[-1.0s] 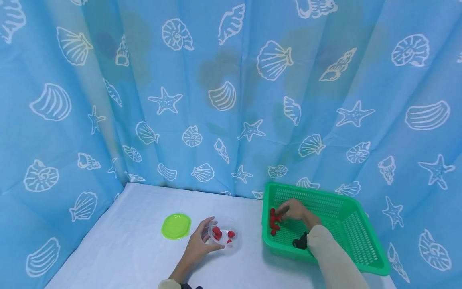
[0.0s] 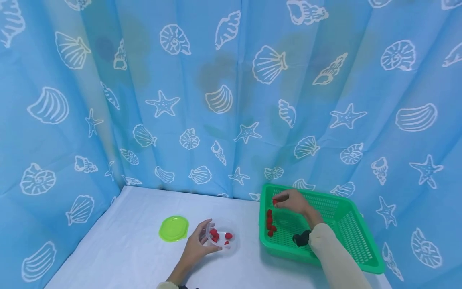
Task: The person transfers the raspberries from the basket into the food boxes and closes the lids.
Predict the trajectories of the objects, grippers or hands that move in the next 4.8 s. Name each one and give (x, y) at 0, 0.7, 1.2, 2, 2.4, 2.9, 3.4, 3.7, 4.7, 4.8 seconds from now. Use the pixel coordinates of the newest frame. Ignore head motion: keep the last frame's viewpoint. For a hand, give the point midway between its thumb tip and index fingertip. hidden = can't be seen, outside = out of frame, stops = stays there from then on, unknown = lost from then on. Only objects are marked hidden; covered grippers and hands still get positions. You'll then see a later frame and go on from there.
red raspberry: (274, 201) (255, 195) (233, 217) (222, 233) (221, 235) (222, 237) stops
right hand: (276, 199) (256, 195) (234, 215) (224, 230) (222, 233) (221, 232) (239, 202) (259, 189) (274, 206) (274, 205)

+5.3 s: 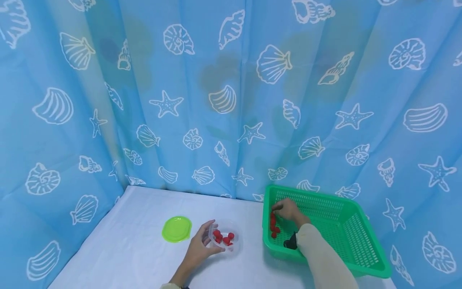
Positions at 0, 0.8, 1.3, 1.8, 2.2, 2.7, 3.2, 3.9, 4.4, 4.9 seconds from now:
red raspberry: (273, 213) (273, 203) (264, 187) (236, 203) (223, 223) (224, 228) (224, 231) stops
right hand: (275, 208) (276, 199) (267, 185) (240, 201) (228, 218) (228, 225) (227, 227) (233, 207) (271, 180) (275, 203)

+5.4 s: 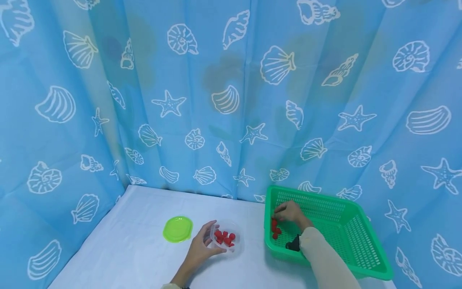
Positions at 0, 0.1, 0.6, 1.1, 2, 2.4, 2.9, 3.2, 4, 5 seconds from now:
red raspberry: (274, 219) (274, 219) (274, 219) (278, 211) (252, 191) (232, 210) (224, 230) (225, 237) hidden hidden
right hand: (275, 212) (275, 212) (275, 213) (279, 205) (255, 188) (235, 206) (227, 224) (228, 229) (226, 227) (282, 212)

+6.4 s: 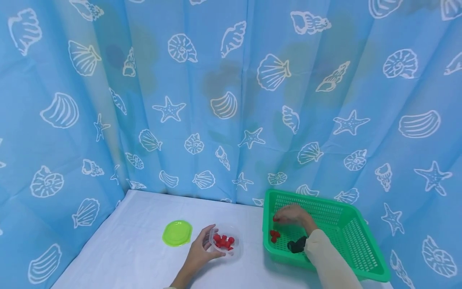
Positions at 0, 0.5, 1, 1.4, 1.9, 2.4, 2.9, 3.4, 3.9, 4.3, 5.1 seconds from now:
red raspberry: (276, 219) (264, 199) (238, 205) (226, 224) (225, 235) (224, 238) hidden hidden hidden hidden hidden
right hand: (277, 213) (268, 196) (242, 202) (230, 221) (229, 231) (227, 235) (228, 229) (270, 195) (281, 221) (279, 228) (278, 221)

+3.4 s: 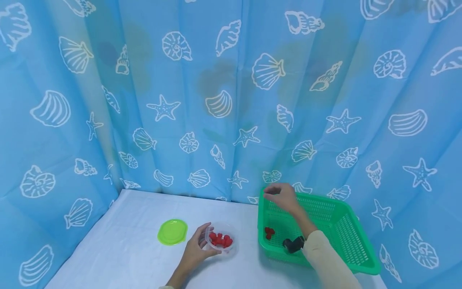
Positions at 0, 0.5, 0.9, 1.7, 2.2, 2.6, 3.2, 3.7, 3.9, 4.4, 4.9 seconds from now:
red raspberry: (272, 232) (272, 232) (272, 229) (273, 226) (270, 216) (263, 206) (234, 213) (216, 231) (217, 238) (217, 240) hidden
right hand: (265, 192) (276, 218) (273, 225) (273, 218) (270, 209) (266, 202) (237, 210) (221, 228) (220, 234) (221, 238) (227, 218)

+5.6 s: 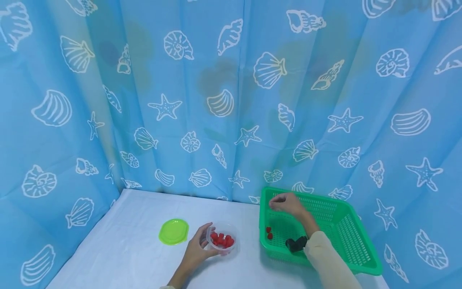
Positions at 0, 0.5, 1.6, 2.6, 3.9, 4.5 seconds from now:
red raspberry: (269, 230) (269, 230) (271, 221) (239, 205) (218, 240) hidden
right hand: (272, 201) (273, 220) (270, 216) (243, 203) (222, 237) (231, 215)

